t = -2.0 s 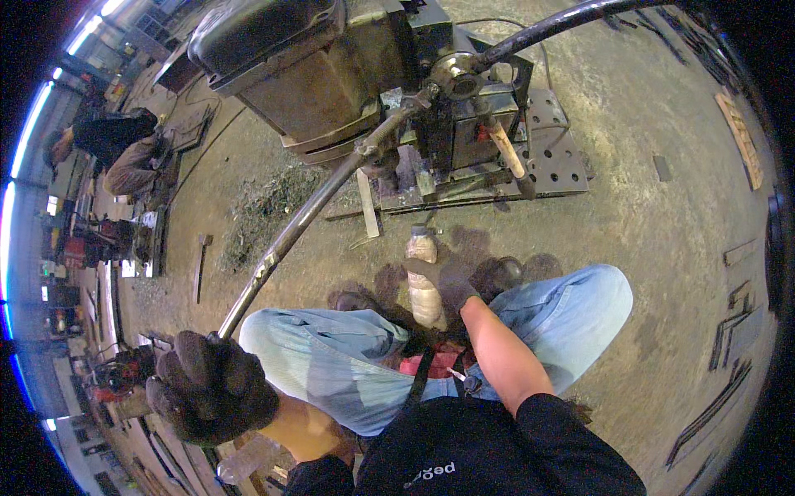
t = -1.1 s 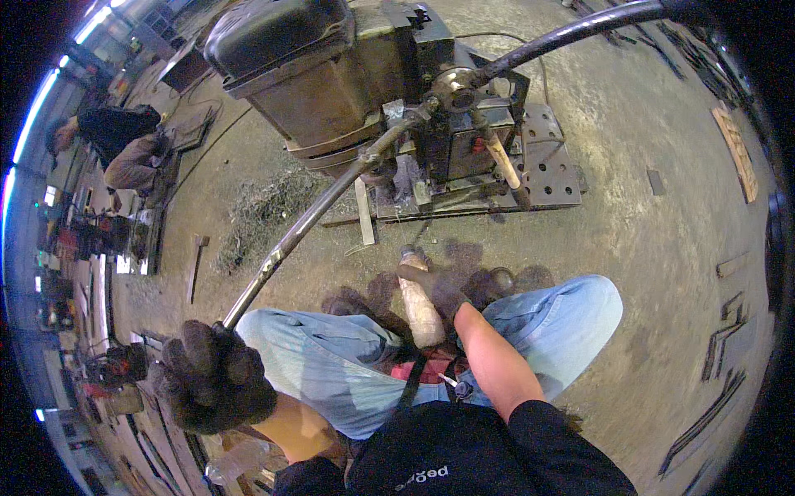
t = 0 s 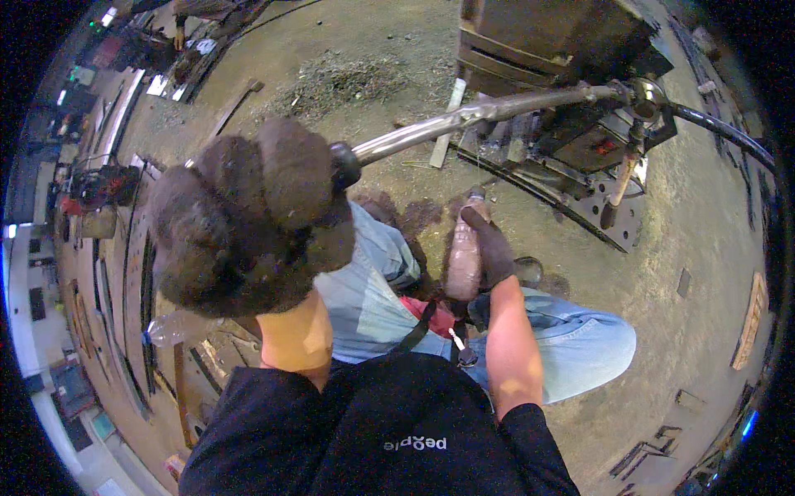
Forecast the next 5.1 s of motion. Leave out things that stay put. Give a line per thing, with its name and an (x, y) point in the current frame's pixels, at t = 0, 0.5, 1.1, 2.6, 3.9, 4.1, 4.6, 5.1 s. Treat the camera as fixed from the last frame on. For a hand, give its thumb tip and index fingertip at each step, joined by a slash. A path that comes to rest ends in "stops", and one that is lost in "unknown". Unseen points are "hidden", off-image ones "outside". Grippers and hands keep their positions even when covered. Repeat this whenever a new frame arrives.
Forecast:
plastic bottle of pinkish coolant: (466, 249) (460, 250) (462, 241) (451, 245) (456, 238) (462, 235) (457, 245) (463, 231)
three-spoke metal drill feed handle: (641, 99) (643, 97) (644, 93) (600, 88) (594, 86) (599, 89) (607, 91) (637, 82)
left hand: (290, 153)/(269, 181) (278, 154)/(253, 159) (279, 161)/(247, 159) (270, 176)/(246, 160) (273, 169)/(253, 156) (276, 170)/(252, 151) (288, 179)/(261, 154) (172, 220)/(213, 212)
right hand: (463, 210)/(458, 216) (457, 210)/(456, 218) (473, 208)/(468, 210) (457, 209)/(450, 212) (459, 208)/(456, 206) (469, 200)/(463, 196) (459, 205)/(458, 206) (469, 199)/(466, 200)

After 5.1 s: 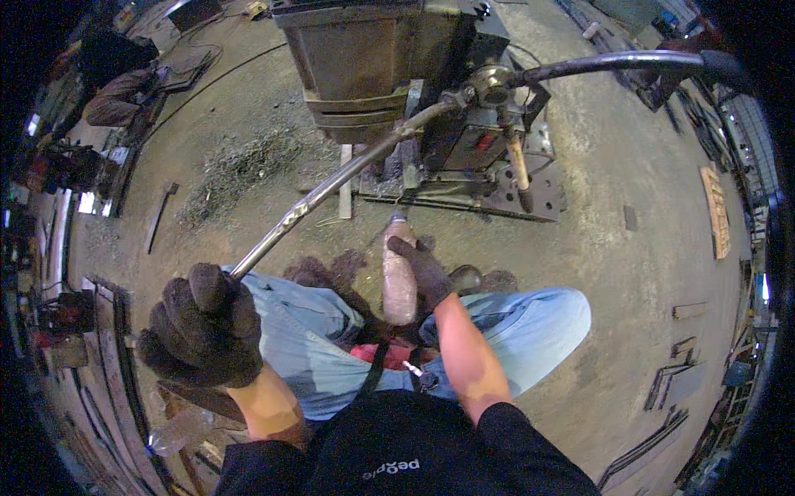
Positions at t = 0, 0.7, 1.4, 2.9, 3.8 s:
left hand: (143, 338)/(171, 327) (229, 288)/(224, 249) (244, 280)/(227, 259) (286, 285)/(269, 269) (290, 286)/(275, 267)

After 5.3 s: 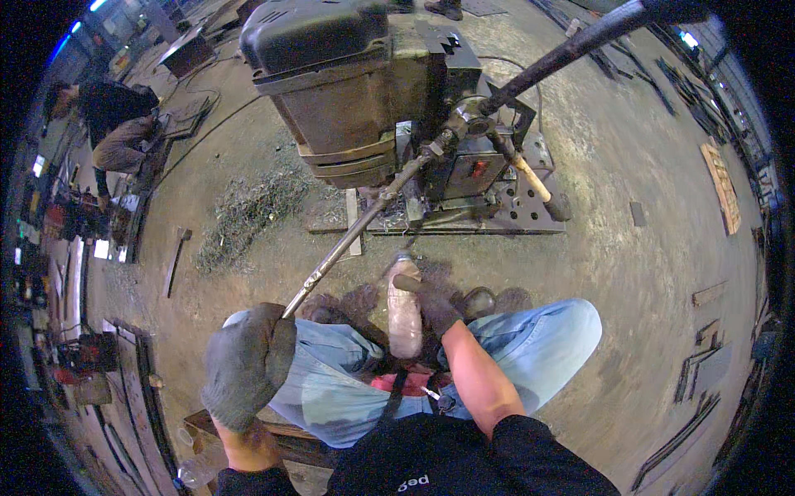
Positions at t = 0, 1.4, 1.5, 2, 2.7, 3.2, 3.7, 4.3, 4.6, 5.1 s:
left hand: (286, 326)/(279, 320) (293, 327)/(281, 321) (293, 328)/(282, 321) (294, 328)/(283, 319) (300, 327)/(288, 318) (303, 329)/(289, 317) (303, 329)/(293, 319) (306, 327)/(296, 316) stops
right hand: (398, 279)/(397, 275) (396, 275)/(394, 277) (398, 274)/(396, 276) (406, 271)/(402, 272) (400, 278)/(401, 273) (399, 281)/(406, 272) (403, 277)/(402, 272) (401, 279)/(402, 274) (413, 270)/(403, 273) (402, 275)/(400, 275)

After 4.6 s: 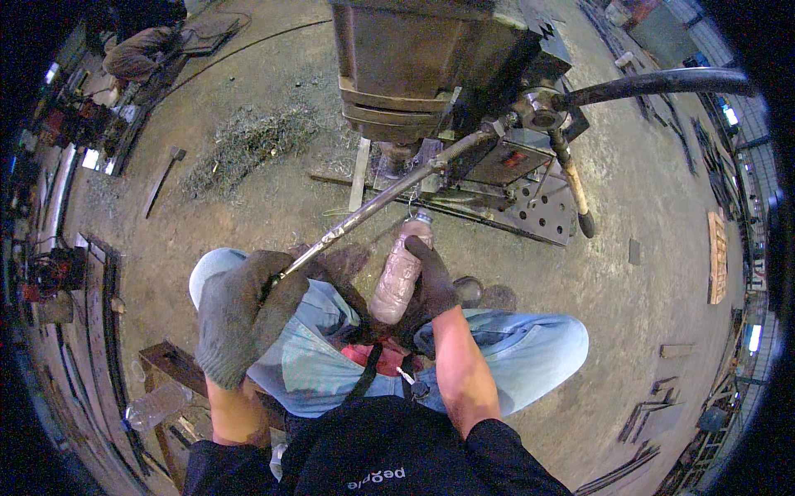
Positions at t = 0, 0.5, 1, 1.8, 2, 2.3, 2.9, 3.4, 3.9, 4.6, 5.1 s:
right hand: (414, 242)/(401, 243) (399, 244)/(396, 243) (403, 243)/(401, 240) (400, 243)/(401, 238) (403, 243)/(402, 239) (399, 245)/(399, 240) (393, 248)/(400, 238) (398, 253)/(397, 246) (397, 246)/(401, 240) (394, 245)/(408, 236) (408, 237)/(402, 239)

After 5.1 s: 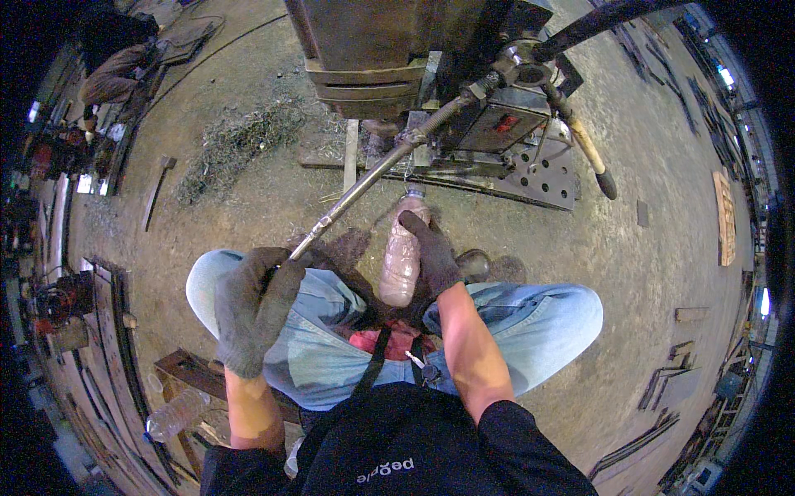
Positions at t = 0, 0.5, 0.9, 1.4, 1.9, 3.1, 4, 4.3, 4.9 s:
plastic bottle of pinkish coolant: (401, 250) (400, 265) (409, 248) (402, 263) (406, 267) (396, 242) (397, 243) (397, 251) (395, 249)
right hand: (405, 216)/(400, 218) (393, 223)/(399, 218) (414, 212)/(406, 218) (398, 220)/(393, 224) (406, 233)/(412, 226) (387, 227)/(385, 230) stops

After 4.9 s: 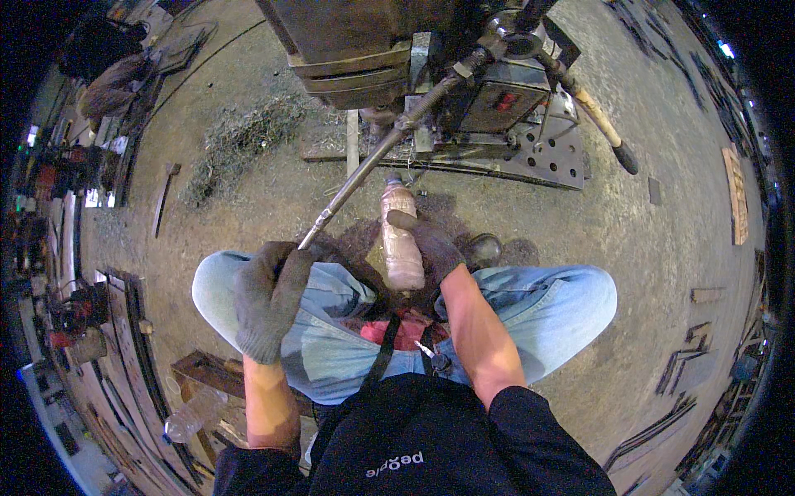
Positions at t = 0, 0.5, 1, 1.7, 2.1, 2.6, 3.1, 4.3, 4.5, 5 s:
right hand: (393, 214)/(390, 219) (395, 211)/(393, 215) (399, 209)/(396, 213) (392, 213)/(393, 217) (399, 204)/(398, 208) (391, 212)/(392, 218) (392, 212)/(393, 219) (393, 210)/(394, 216) (391, 211)/(394, 217) (401, 206)/(405, 211)

